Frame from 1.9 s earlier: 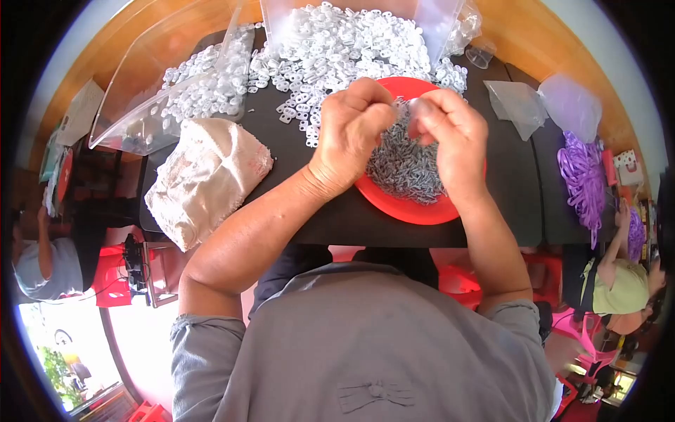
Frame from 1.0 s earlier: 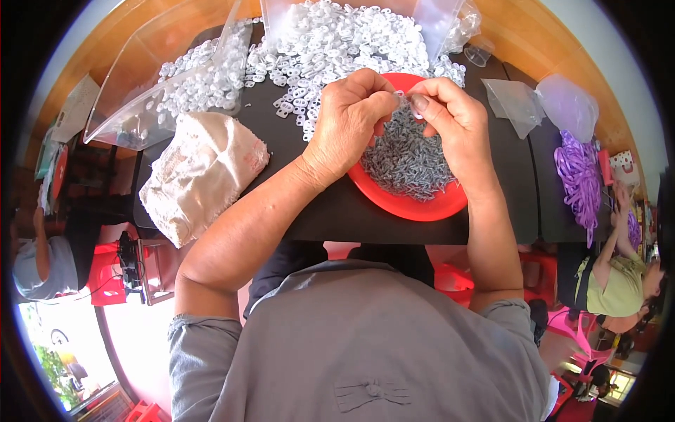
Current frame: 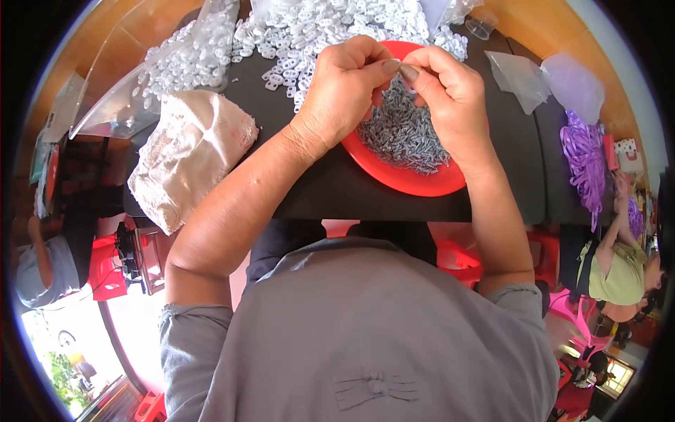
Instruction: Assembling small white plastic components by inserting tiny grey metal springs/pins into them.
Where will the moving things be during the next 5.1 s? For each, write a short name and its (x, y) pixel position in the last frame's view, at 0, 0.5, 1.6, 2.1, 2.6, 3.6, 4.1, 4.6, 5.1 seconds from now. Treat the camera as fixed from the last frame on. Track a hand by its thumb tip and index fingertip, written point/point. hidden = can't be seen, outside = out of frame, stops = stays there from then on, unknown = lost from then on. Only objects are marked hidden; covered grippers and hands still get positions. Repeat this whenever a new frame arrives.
small white plastic component: hidden hidden (416, 60) (409, 62) (411, 62) (402, 63) (407, 59) (403, 56) (406, 63)
left hand: (396, 64)/(393, 72) (388, 56)/(385, 68) (395, 60)/(393, 73) (402, 65)/(395, 74) (400, 62)/(394, 71) (397, 66)/(394, 75) (407, 68)/(399, 74) (401, 65)/(395, 69) (407, 76)/(393, 62)
right hand: (408, 69)/(403, 69) (421, 73)/(414, 69) (422, 59)/(413, 60) (420, 61)/(411, 64) (428, 53)/(416, 60) (412, 60)/(403, 67) (418, 57)/(408, 67) (419, 52)/(408, 66) (417, 53)/(408, 73)

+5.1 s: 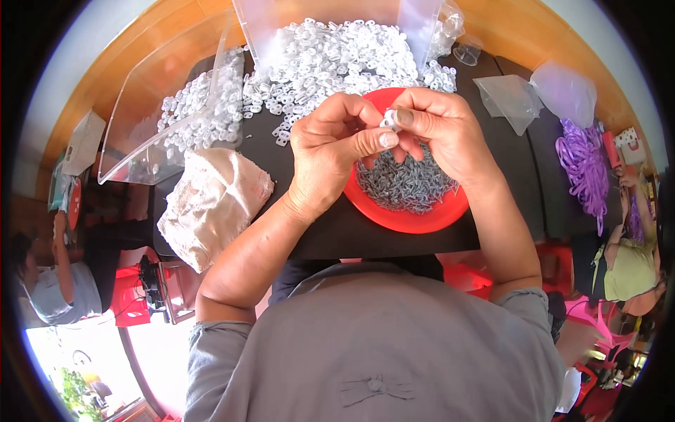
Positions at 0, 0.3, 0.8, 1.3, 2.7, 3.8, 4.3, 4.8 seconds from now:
small white plastic component: (390, 119) (392, 129) (388, 138) (382, 141) hidden hidden hidden hidden
left hand: (391, 133)/(379, 120) (399, 147)/(396, 119) (399, 160)/(388, 126) (399, 162)/(383, 132) (261, 344)/(261, 360) (320, 147)/(317, 134) (321, 134)/(318, 131) (375, 151)/(371, 146)
right hand: (398, 110)/(394, 127) (403, 118)/(401, 137) (396, 127)/(389, 142) (391, 131)/(387, 151) (384, 127)/(390, 117) (390, 147)/(392, 138) (399, 129)/(398, 126) (406, 120)/(399, 115)

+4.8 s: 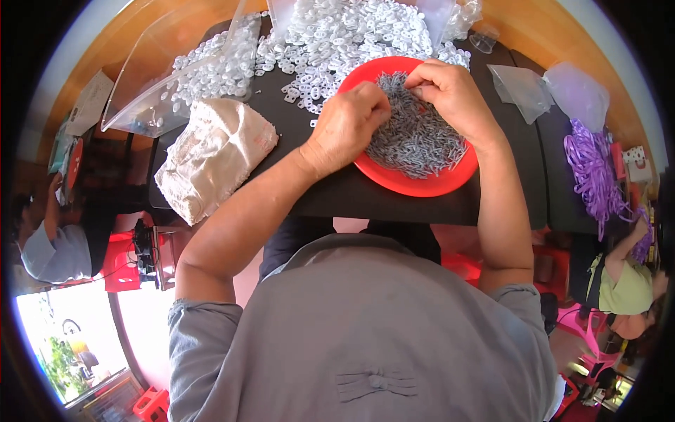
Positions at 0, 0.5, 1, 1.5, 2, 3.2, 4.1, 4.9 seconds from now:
left hand: (386, 116)/(381, 110) (390, 84)/(387, 86) (399, 93)/(397, 88) (394, 92)/(391, 86) (395, 90)/(391, 83) (396, 81)/(392, 78) (379, 75)/(382, 83) (385, 80)/(385, 84)
right hand: (419, 91)/(412, 85) (414, 84)/(400, 78) (413, 82)/(402, 68) (408, 75)/(402, 73) (399, 83)/(396, 86) (404, 70)/(406, 73) (397, 82)/(400, 81) (406, 85)/(401, 78)

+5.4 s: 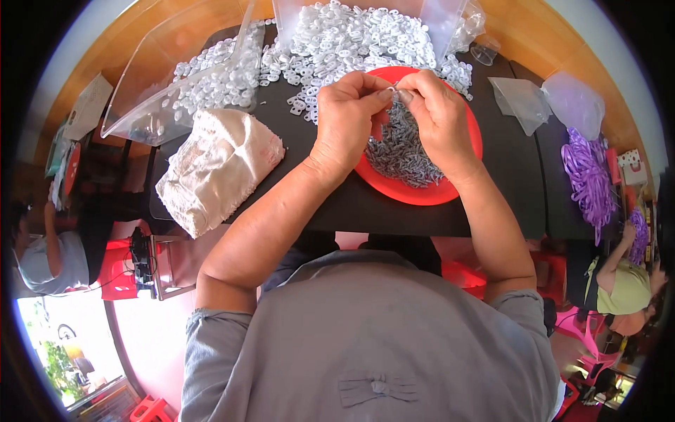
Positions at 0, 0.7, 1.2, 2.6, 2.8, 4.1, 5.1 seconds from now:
small white plastic component: (393, 92) (396, 96) hidden hidden hidden (396, 91) (424, 80)
left hand: (389, 90)/(389, 93) (389, 94)/(391, 101) (390, 95)/(389, 100) (365, 73)/(370, 75) (360, 69)/(364, 72) (392, 92)/(393, 99) (386, 89)/(387, 95)
right hand: (405, 93)/(406, 89) (407, 96)/(407, 92) (404, 98)/(401, 97) (371, 118)/(369, 110) (364, 114)/(360, 111) (407, 85)/(409, 84) (424, 85)/(412, 75)

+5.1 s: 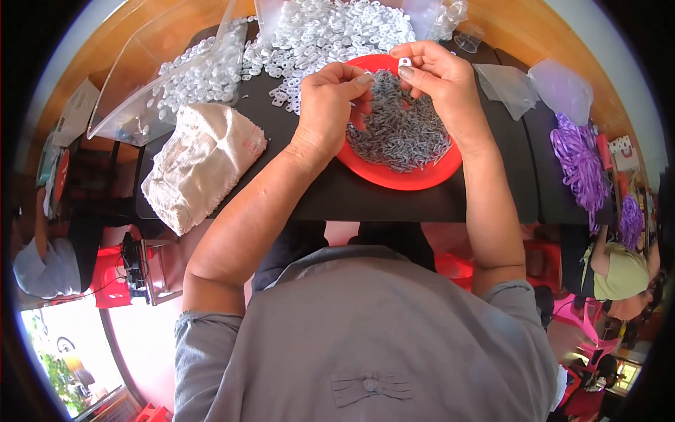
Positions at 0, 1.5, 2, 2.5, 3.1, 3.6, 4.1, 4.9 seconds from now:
small white plastic component: (405, 64) (392, 67) (386, 68) (388, 75) (387, 83) (381, 90) (386, 92) (384, 71)
left hand: (367, 76)/(368, 81) (376, 76)/(374, 83) (377, 74)/(375, 81) (385, 84)/(379, 73) (397, 99)/(390, 73) (390, 100)/(383, 83) (399, 106)/(388, 85) (389, 82)/(381, 78)
right hand: (405, 70)/(393, 60) (400, 69)/(390, 60) (395, 70)/(385, 67) (399, 69)/(389, 78) (398, 72)/(390, 88) (390, 81)/(385, 99) (396, 80)/(390, 96) (393, 70)/(389, 82)

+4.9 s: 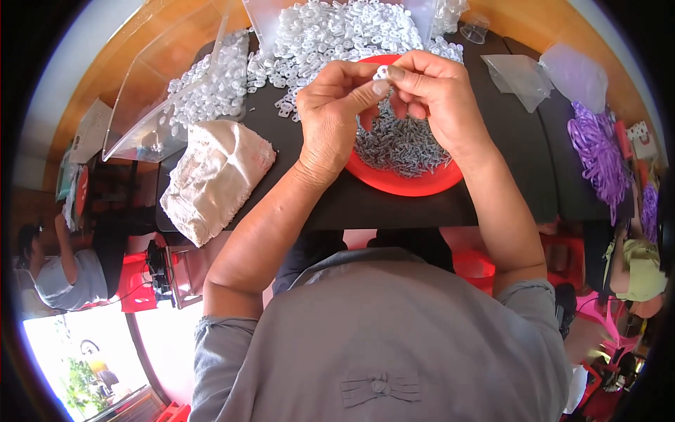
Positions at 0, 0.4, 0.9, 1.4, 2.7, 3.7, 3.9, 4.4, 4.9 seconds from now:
small white plastic component: (382, 74) (376, 75) (403, 66) (379, 78) (390, 68) (383, 72) (380, 71) (380, 75) (386, 73)
left hand: (387, 85)/(379, 82) (372, 81)/(374, 89) (366, 82)/(370, 89) (374, 81)/(375, 88) (373, 81)/(373, 88) (369, 77)/(373, 87) (368, 74)/(371, 83) (376, 81)/(373, 89) (374, 76)/(375, 84)
right hand: (390, 73)/(388, 85) (382, 75)/(381, 81) (401, 65)/(397, 71) (394, 72)/(391, 69) (396, 70)/(383, 58) (394, 67)/(380, 64) (395, 64)/(386, 68) (388, 72)/(385, 81) (391, 68)/(390, 78)

